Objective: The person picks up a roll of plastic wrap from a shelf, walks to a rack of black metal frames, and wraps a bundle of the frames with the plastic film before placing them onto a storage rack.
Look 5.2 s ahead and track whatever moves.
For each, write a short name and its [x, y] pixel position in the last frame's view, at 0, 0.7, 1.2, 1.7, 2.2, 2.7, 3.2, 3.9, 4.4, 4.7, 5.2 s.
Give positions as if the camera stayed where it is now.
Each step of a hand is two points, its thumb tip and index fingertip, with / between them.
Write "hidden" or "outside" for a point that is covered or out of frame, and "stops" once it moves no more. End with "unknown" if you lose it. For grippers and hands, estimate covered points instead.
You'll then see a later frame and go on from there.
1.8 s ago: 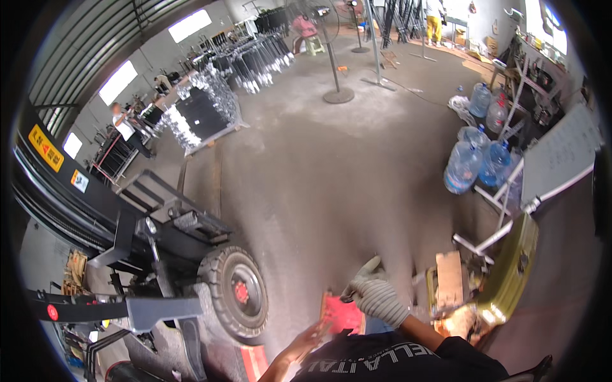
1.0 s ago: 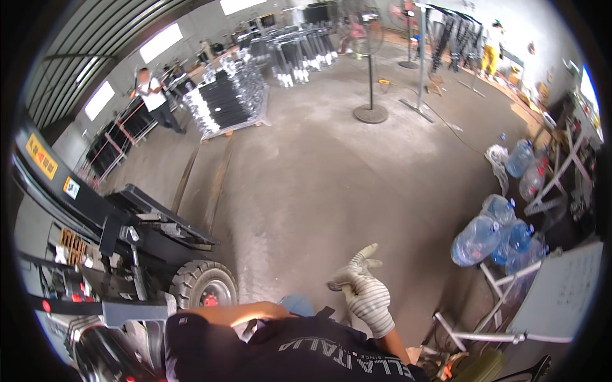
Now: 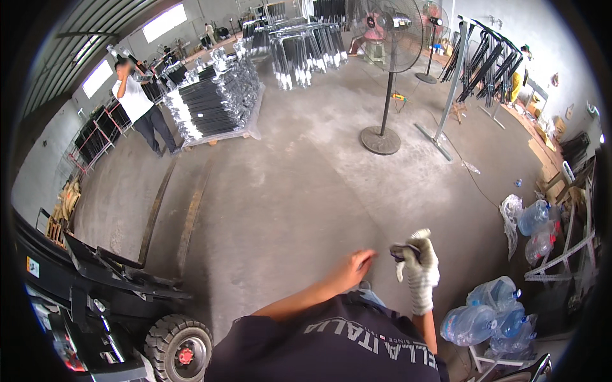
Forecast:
left hand: [370, 262]/[376, 255] [366, 167]/[369, 161] [328, 89]/[337, 94] [313, 66]/[317, 67] [319, 81]/[320, 83] [305, 60]/[308, 63] [289, 57]/[293, 60] [306, 40]/[312, 44] [321, 37]/[325, 40] [331, 36]/[335, 39] [345, 21]/[349, 20]
right hand: [408, 248]/[410, 244] [368, 138]/[369, 135] [332, 93]/[338, 93] [319, 62]/[317, 61] [314, 75]/[313, 76] [296, 67]/[297, 68] [285, 57]/[285, 59] [299, 44]/[301, 45] [311, 36]/[312, 35] [322, 35]/[322, 34] [344, 26]/[347, 29]

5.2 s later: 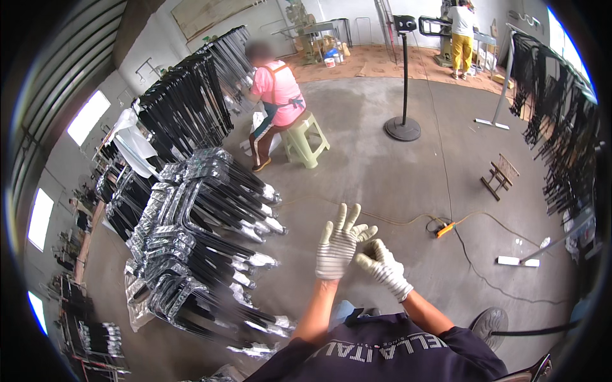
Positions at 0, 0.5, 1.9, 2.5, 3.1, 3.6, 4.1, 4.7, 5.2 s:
left hand: [332, 223]/[349, 207] [310, 159]/[324, 153] [352, 100]/[353, 100] [346, 79]/[348, 81] [326, 77]/[327, 77] [332, 56]/[334, 58] [318, 48]/[318, 50] [325, 34]/[327, 34] [312, 35]/[311, 36]
right hand: [359, 258]/[366, 251] [322, 188]/[320, 183] [343, 85]/[343, 87] [335, 48]/[335, 51] [333, 43]/[333, 46] [332, 43]/[332, 45] [322, 33]/[321, 34] [308, 26]/[306, 27] [307, 26]/[306, 27]

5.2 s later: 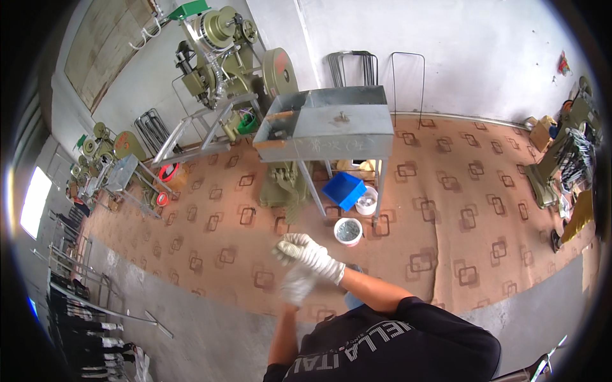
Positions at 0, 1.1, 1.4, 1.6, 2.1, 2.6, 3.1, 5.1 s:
left hand: [317, 272]/[312, 264] [322, 161]/[331, 158] [356, 170]/[365, 167] [381, 175]/[389, 172] [470, 257]/[475, 257] [556, 263]/[558, 263] [571, 273]/[570, 273] unknown
right hand: [282, 243]/[279, 249] [341, 166]/[342, 170] [381, 195]/[381, 199] [408, 216]/[407, 219] [471, 269]/[468, 269] [555, 285]/[554, 283] unknown

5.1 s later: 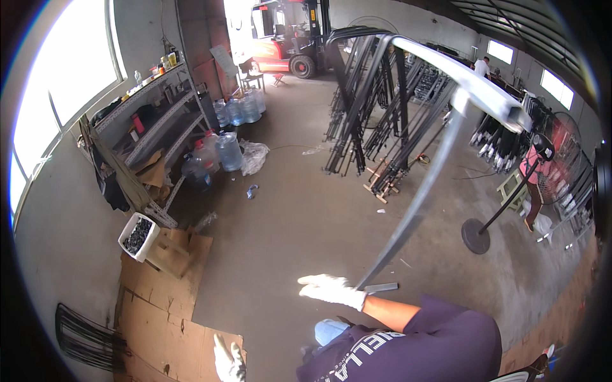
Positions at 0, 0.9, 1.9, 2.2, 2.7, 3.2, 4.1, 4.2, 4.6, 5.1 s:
roll of plastic wrap: [133, 136] [133, 136] [133, 136] [137, 139] [142, 132] [157, 152] [208, 242] [223, 251] [320, 321] [450, 373]
left hand: [236, 345]/[218, 334] [178, 204]/[173, 204] [149, 135]/[142, 136] [141, 139]/[133, 143] [145, 135]/[139, 141] [161, 164]/[158, 166] [236, 255]/[234, 255] [254, 259]/[254, 261] [343, 320]/[349, 324] [454, 361]/[453, 361]
right hand: [307, 290]/[305, 281] [185, 184]/[186, 187] [166, 129]/[166, 131] [148, 135]/[146, 135] [145, 131]/[141, 140] [161, 149]/[157, 163] [208, 245]/[222, 254] [224, 254]/[240, 263] [325, 326]/[336, 329] [455, 371]/[456, 372]

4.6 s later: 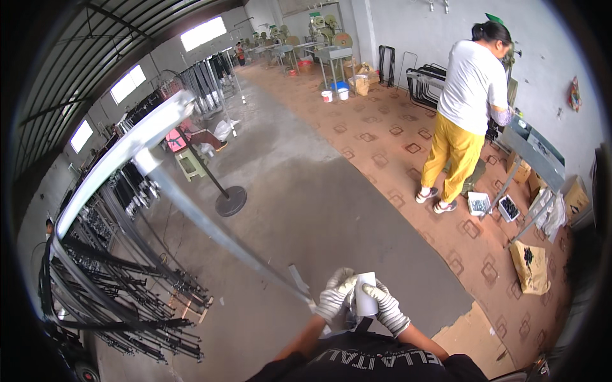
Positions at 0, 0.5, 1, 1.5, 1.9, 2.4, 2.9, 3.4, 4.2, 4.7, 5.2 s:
roll of plastic wrap: [365, 294] [356, 173] [321, 124] [302, 92] [289, 81] [277, 78] [270, 73] [259, 70] [238, 68] [220, 72] [217, 69]
left hand: [352, 279]/[353, 273] [345, 176]/[345, 178] [308, 131]/[311, 132] [295, 97]/[297, 98] [281, 87]/[283, 88] [270, 85]/[272, 85] [267, 78]/[269, 79] [252, 74]/[254, 75] [230, 72]/[230, 73] [211, 78]/[207, 78] [208, 78]/[206, 78]
right hand: [367, 287]/[363, 280] [353, 170]/[353, 169] [320, 124]/[318, 126] [308, 90]/[303, 98] [291, 80]/[286, 86] [279, 75]/[276, 81] [273, 72]/[269, 77] [260, 69]/[257, 73] [238, 68]/[237, 70] [219, 72]/[217, 73] [219, 71]/[216, 72]

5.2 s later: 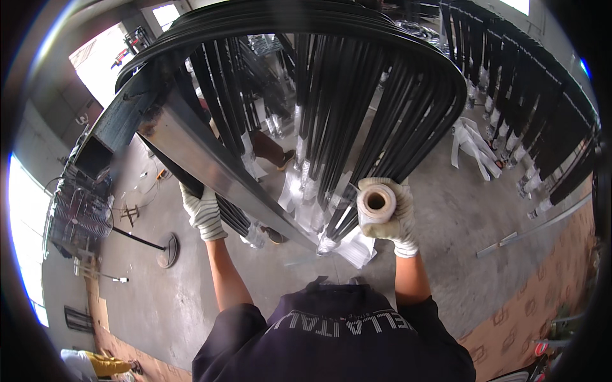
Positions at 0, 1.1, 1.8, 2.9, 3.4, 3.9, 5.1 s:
roll of plastic wrap: [377, 206] outside [315, 366] [325, 303] [330, 290] [336, 274] [355, 287]
bundle of black U-shaped metal frames: [296, 27] [32, 164] [192, 379] [276, 286] [292, 275] [287, 270] [276, 261]
left hand: [205, 176]/[192, 169] [67, 283]/[84, 296] [189, 286]/[192, 288] [254, 263]/[254, 261] [272, 263]/[278, 260] [302, 276]/[310, 268] [261, 252]/[286, 235]
right hand: [362, 234]/[368, 191] outside/[401, 206] [326, 363]/[301, 350] [318, 297]/[317, 289] [320, 285]/[320, 280] [325, 266]/[324, 268] [345, 288]/[340, 288]

